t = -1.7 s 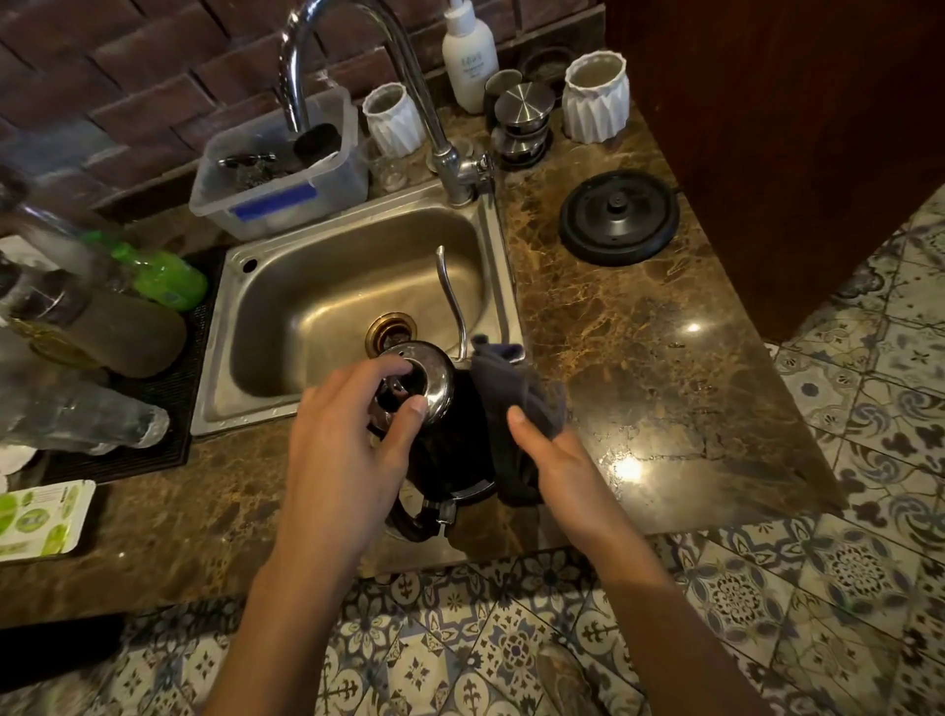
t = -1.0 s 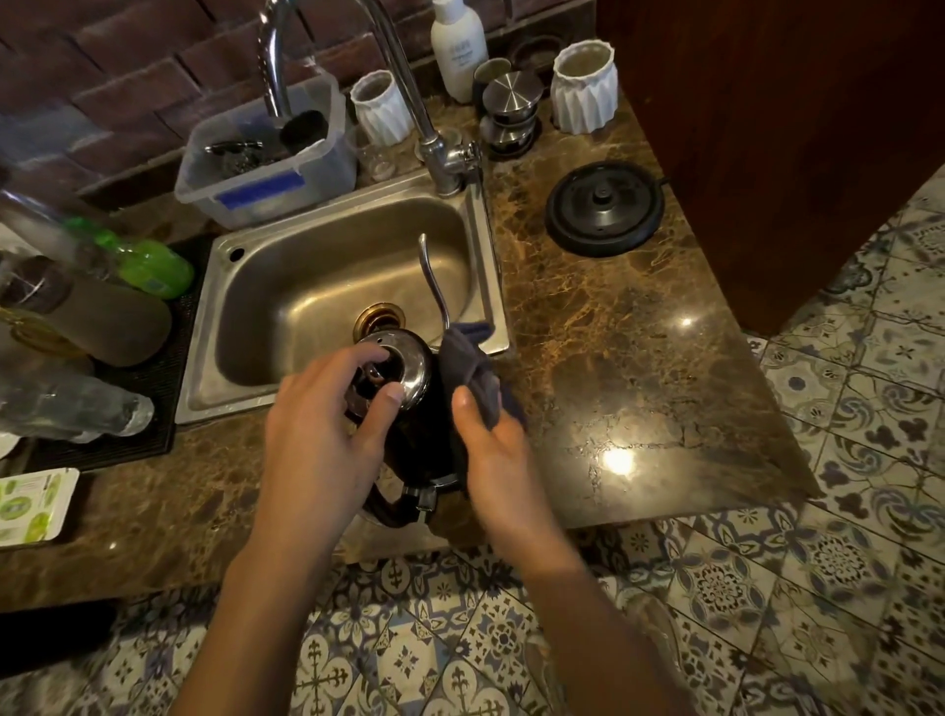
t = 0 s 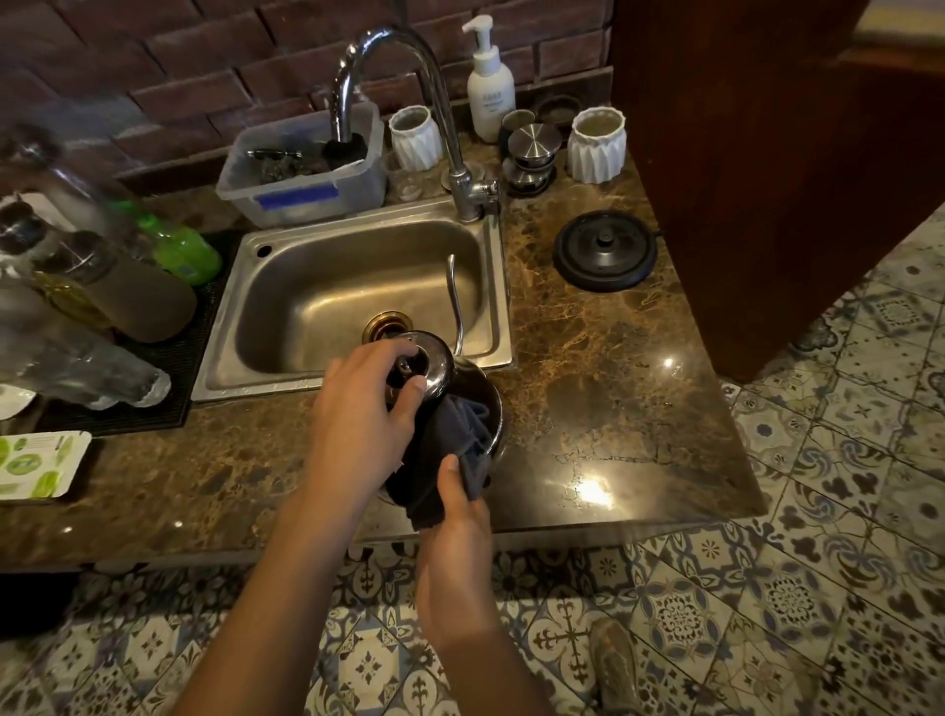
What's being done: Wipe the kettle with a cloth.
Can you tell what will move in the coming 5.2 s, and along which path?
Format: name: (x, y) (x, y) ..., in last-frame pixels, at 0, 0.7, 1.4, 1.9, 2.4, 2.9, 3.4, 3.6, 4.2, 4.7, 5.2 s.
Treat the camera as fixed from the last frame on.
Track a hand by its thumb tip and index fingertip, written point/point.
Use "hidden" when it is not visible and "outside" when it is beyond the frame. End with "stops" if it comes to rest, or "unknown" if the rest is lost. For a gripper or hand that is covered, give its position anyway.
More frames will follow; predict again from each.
black gooseneck kettle with steel lid: (443, 402) (434, 409) (406, 416) (341, 420) (328, 378) (360, 366) (351, 386) (353, 384) (346, 392) (356, 391) (348, 393)
dark grey cloth: (447, 450) (547, 407) (509, 317) (485, 245) (442, 322) (365, 350) (353, 332) (405, 361) (398, 374) (383, 353) (406, 379)
left hand: (422, 381)/(414, 346) (424, 404)/(364, 381) (354, 450)/(368, 426) (266, 372)/(310, 370) (305, 353)/(283, 324) (354, 360)/(318, 353) (338, 370)/(305, 353) (342, 369)/(307, 353) (340, 369)/(306, 349) (339, 376)/(308, 348) (344, 381)/(310, 345)
right hand: (435, 453)/(441, 451) (580, 384)/(548, 374) (554, 288)/(505, 273) (535, 217)/(490, 198) (455, 300)/(440, 303) (367, 334)/(349, 342) (354, 338)/(337, 360) (399, 377)/(392, 416) (385, 408)/(365, 378) (374, 344)/(374, 364) (385, 409)/(371, 396)

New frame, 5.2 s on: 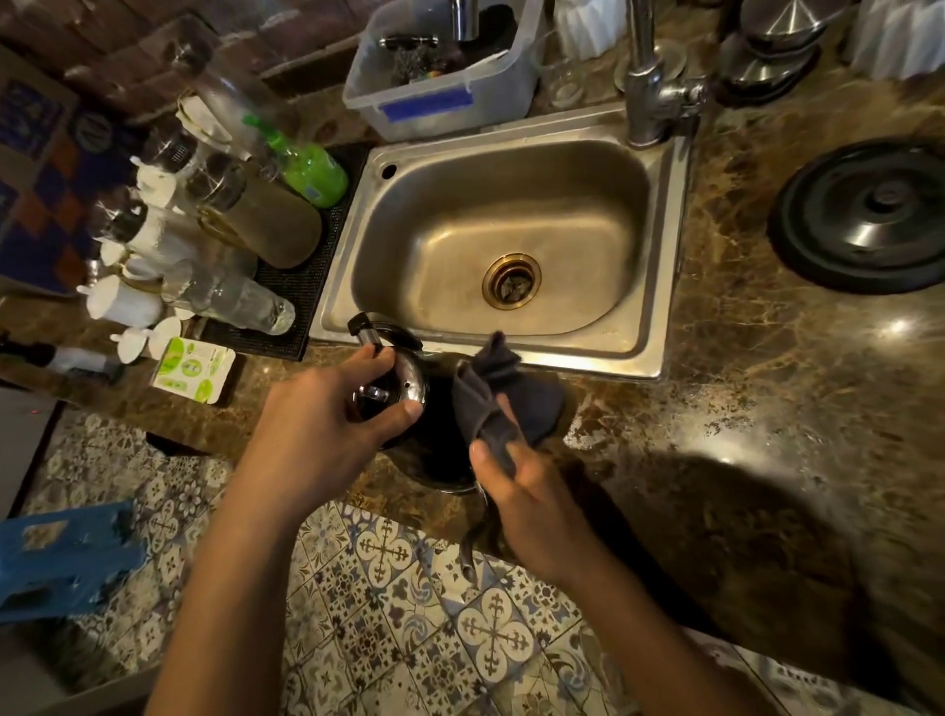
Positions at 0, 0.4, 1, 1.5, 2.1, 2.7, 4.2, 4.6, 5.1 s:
dark grey cloth: (503, 399) (489, 431) (486, 352) (509, 422) (440, 341) (507, 400) (715, 557) (792, 527) (734, 487)
left hand: (421, 405)/(392, 342) (418, 409)/(389, 348) (415, 406)/(389, 344) (414, 409)/(390, 347) (415, 407)/(391, 346) (413, 405)/(387, 344) (559, 547)/(616, 509) (711, 518)/(718, 440) (666, 505)/(676, 427)
right hand: (469, 440)/(460, 408) (453, 471)/(434, 471) (474, 354)/(478, 361) (452, 423)/(465, 411) (425, 323)/(439, 328) (466, 421)/(489, 396) outside/(737, 565) (893, 585)/(875, 500) (830, 529)/(815, 476)

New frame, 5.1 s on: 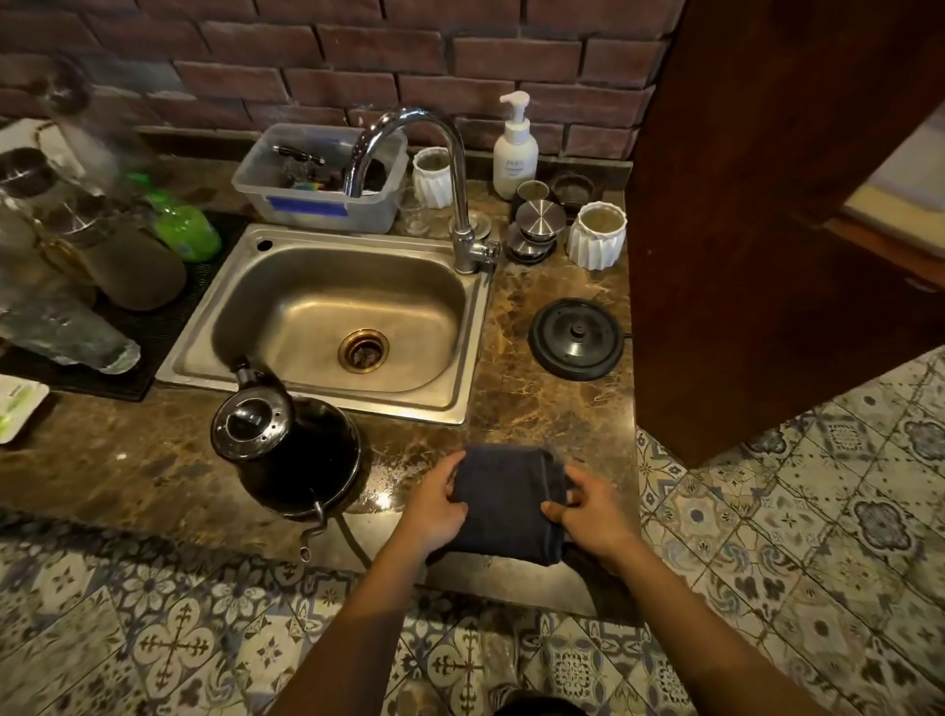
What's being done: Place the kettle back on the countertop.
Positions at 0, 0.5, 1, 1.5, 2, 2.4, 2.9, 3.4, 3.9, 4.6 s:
black gooseneck kettle with steel lid: (288, 447) (288, 447) (296, 441) (311, 446) (333, 446) (335, 452) (406, 390) (570, 301) (596, 301) (591, 311)
left hand: (459, 508)/(470, 456) (454, 486)/(455, 462) (285, 420)/(230, 396) (288, 439)/(257, 384) (297, 444)/(284, 381) (298, 458)/(287, 380) (370, 381)/(375, 308) (578, 273)/(574, 224) (617, 273)/(604, 227) (616, 289)/(604, 239)
right hand: (546, 513)/(539, 481) (529, 460)/(540, 430) (251, 339)/(246, 332) (256, 365)/(273, 365) (357, 400)/(358, 431) (335, 405)/(367, 448) (444, 350)/(445, 395) (632, 248)/(620, 291) (657, 257)/(650, 295) (652, 270)/(652, 316)

